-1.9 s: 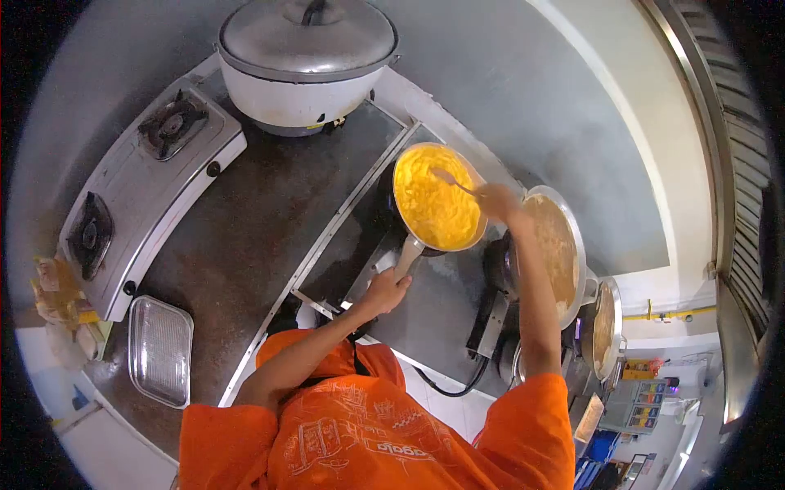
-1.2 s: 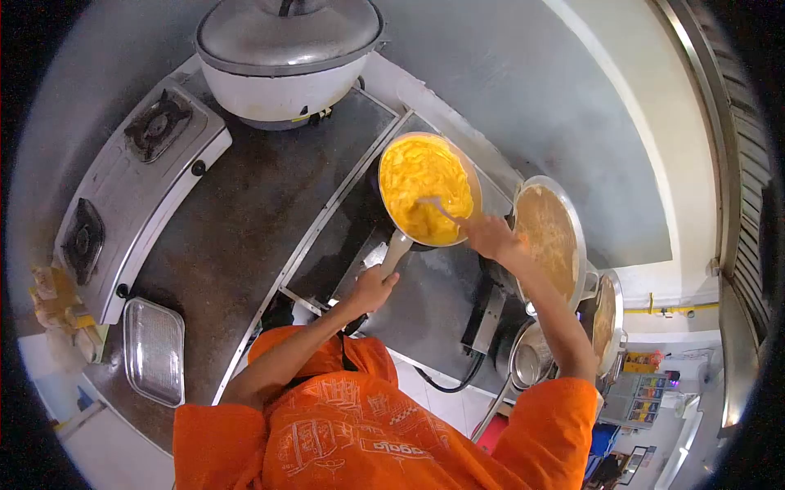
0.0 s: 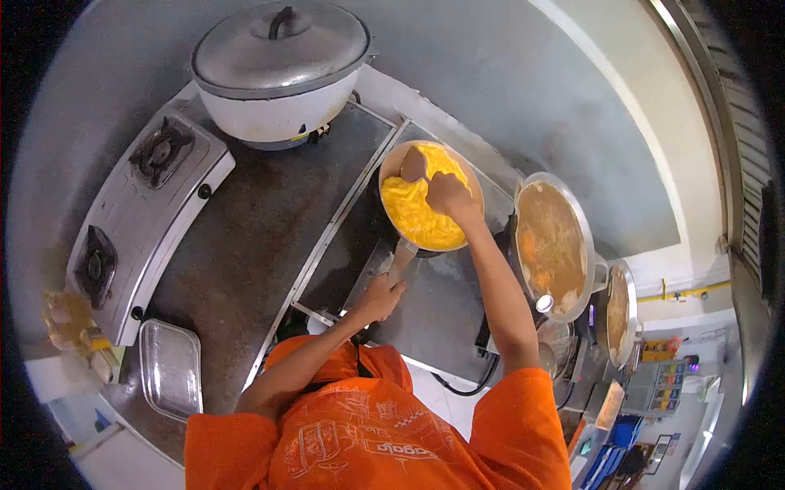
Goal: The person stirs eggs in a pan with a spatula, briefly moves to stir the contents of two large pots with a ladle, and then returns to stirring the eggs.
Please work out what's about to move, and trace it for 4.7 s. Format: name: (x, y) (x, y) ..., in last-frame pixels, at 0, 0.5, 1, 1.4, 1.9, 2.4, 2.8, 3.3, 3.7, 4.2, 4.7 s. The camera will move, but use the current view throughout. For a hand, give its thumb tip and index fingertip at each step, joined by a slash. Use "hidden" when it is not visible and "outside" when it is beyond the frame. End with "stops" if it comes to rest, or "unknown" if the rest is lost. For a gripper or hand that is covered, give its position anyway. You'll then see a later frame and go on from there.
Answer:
brown spatula: (424, 176) (479, 229) (456, 205) (464, 182) (434, 216) (435, 195) (466, 201) (411, 188) (465, 191) (437, 220) (438, 180)
right hand: (434, 193)/(439, 192) (525, 234)/(520, 231) (475, 214)/(472, 213) (495, 192)/(496, 192) (445, 228)/(431, 215) (435, 214)/(432, 200) (493, 213)/(487, 208) (422, 198)/(406, 182) (488, 199)/(485, 199) (452, 233)/(454, 233) (455, 194)/(450, 182)

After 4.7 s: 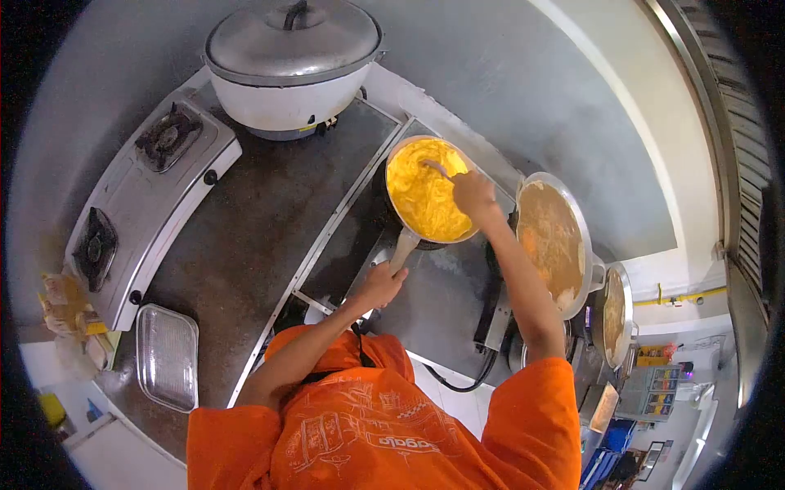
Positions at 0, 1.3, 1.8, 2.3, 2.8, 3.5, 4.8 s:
frying pan with scrambled eggs: (434, 191) (436, 189) (434, 189) (432, 190) (432, 189) (432, 189) (451, 199)
brown spatula: (444, 173) (495, 208) (460, 170) (440, 210) (439, 193) (467, 225) hidden
right hand: (459, 187)/(455, 176) (522, 223)/(520, 221) (468, 183)/(471, 185) (461, 216)/(452, 209) (453, 210)/(450, 202) (493, 236)/(489, 233) (432, 207)/(434, 200)

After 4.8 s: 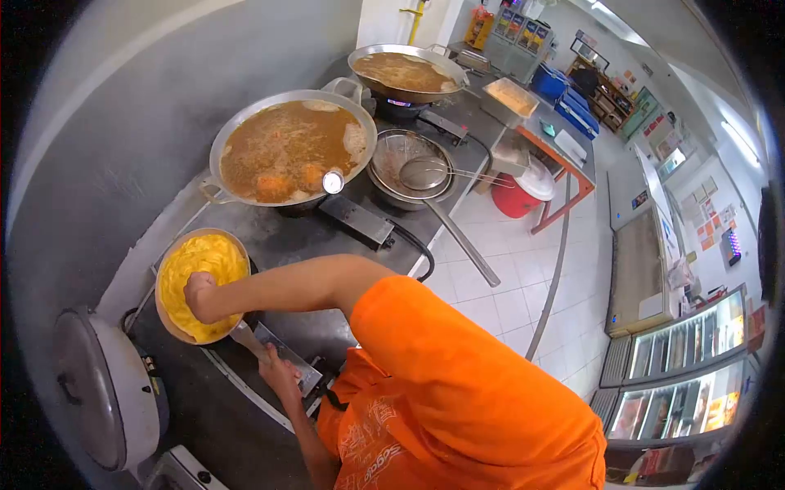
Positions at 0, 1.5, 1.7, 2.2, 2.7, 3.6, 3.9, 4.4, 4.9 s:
frying pan with scrambled eggs: (204, 287) (205, 287) (204, 285) (204, 285) (204, 287) (206, 287) (203, 287) (204, 287) (194, 303)
brown spatula: hidden hidden hidden (189, 285) (220, 274) (187, 282) (234, 258) (225, 267) (215, 276)
right hand: (211, 308)/(206, 301) (210, 254)/(210, 250) (187, 265)/(182, 261) (230, 307)/(224, 300) (211, 262)/(214, 246) (187, 273)/(186, 262) (233, 239)/(224, 233) (216, 305)/(208, 298) (214, 239)/(221, 233)

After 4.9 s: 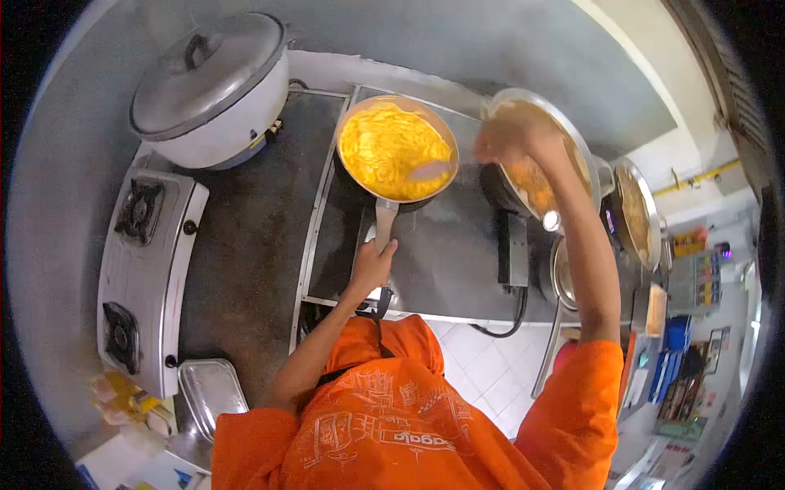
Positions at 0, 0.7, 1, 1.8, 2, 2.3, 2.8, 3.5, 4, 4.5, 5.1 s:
frying pan with scrambled eggs: (396, 151) (395, 151) (394, 150) (414, 155) (413, 155) (417, 154) (402, 148) (389, 150) stops
brown spatula: (450, 165) (417, 131) (455, 160) (440, 153) (460, 160) (447, 156) (426, 151) (420, 128) (416, 171) (426, 131) (419, 177)
right hand: (487, 151)/(492, 154) (440, 132)/(444, 133) (491, 145)/(493, 142) (458, 159)/(463, 157) (469, 167)/(475, 165) (424, 129)/(425, 125) (427, 169)/(425, 167) (464, 128)/(459, 121) (447, 178)/(428, 169) (470, 124)/(465, 123) (452, 181)/(446, 178)

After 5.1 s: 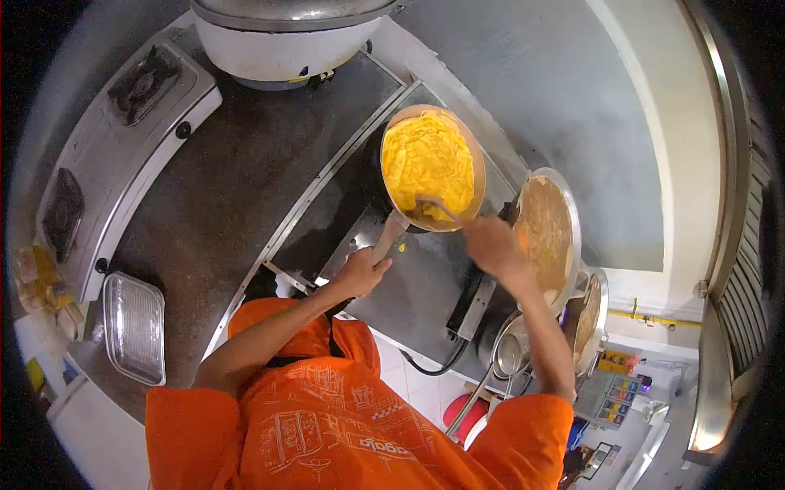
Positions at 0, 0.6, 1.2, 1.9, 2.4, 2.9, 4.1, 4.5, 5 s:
brown spatula: (446, 212) (490, 188) (442, 183) (421, 154) (488, 191) (451, 155) (445, 159) (453, 181) (464, 214)
right hand: (475, 235)/(470, 227) (525, 212)/(524, 210) (451, 206)/(453, 202) (441, 170)/(442, 175) (529, 221)/(530, 225) (465, 180)/(467, 179) (472, 192)/(470, 186) (483, 206)/(485, 208) (483, 231)/(485, 227)

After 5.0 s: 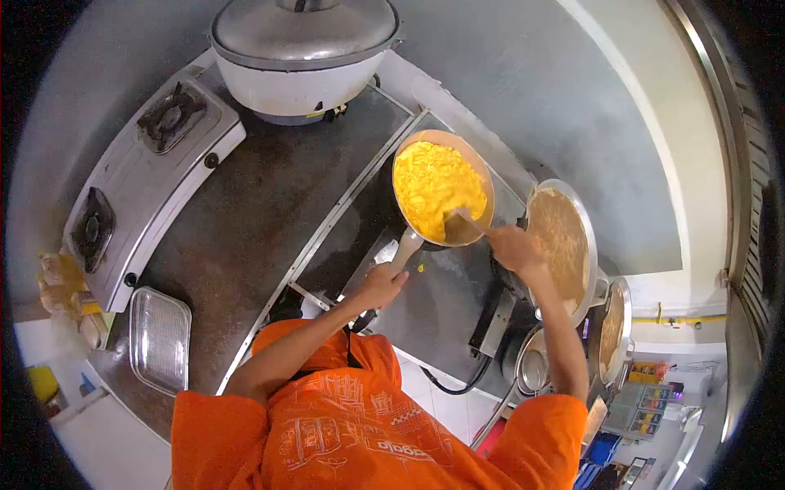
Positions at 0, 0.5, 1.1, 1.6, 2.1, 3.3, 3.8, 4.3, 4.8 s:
brown spatula: (473, 227) (493, 189) (462, 191) (445, 230) (480, 195) (447, 199) (483, 214) (467, 186) (423, 182)
right hand: (492, 241)/(494, 238) (533, 203)/(526, 197) (472, 213)/(476, 210) (472, 235)/(474, 234) (506, 220)/(510, 218) (464, 226)/(465, 228) (515, 235)/(517, 234) (481, 201)/(483, 201) (440, 202)/(444, 202)

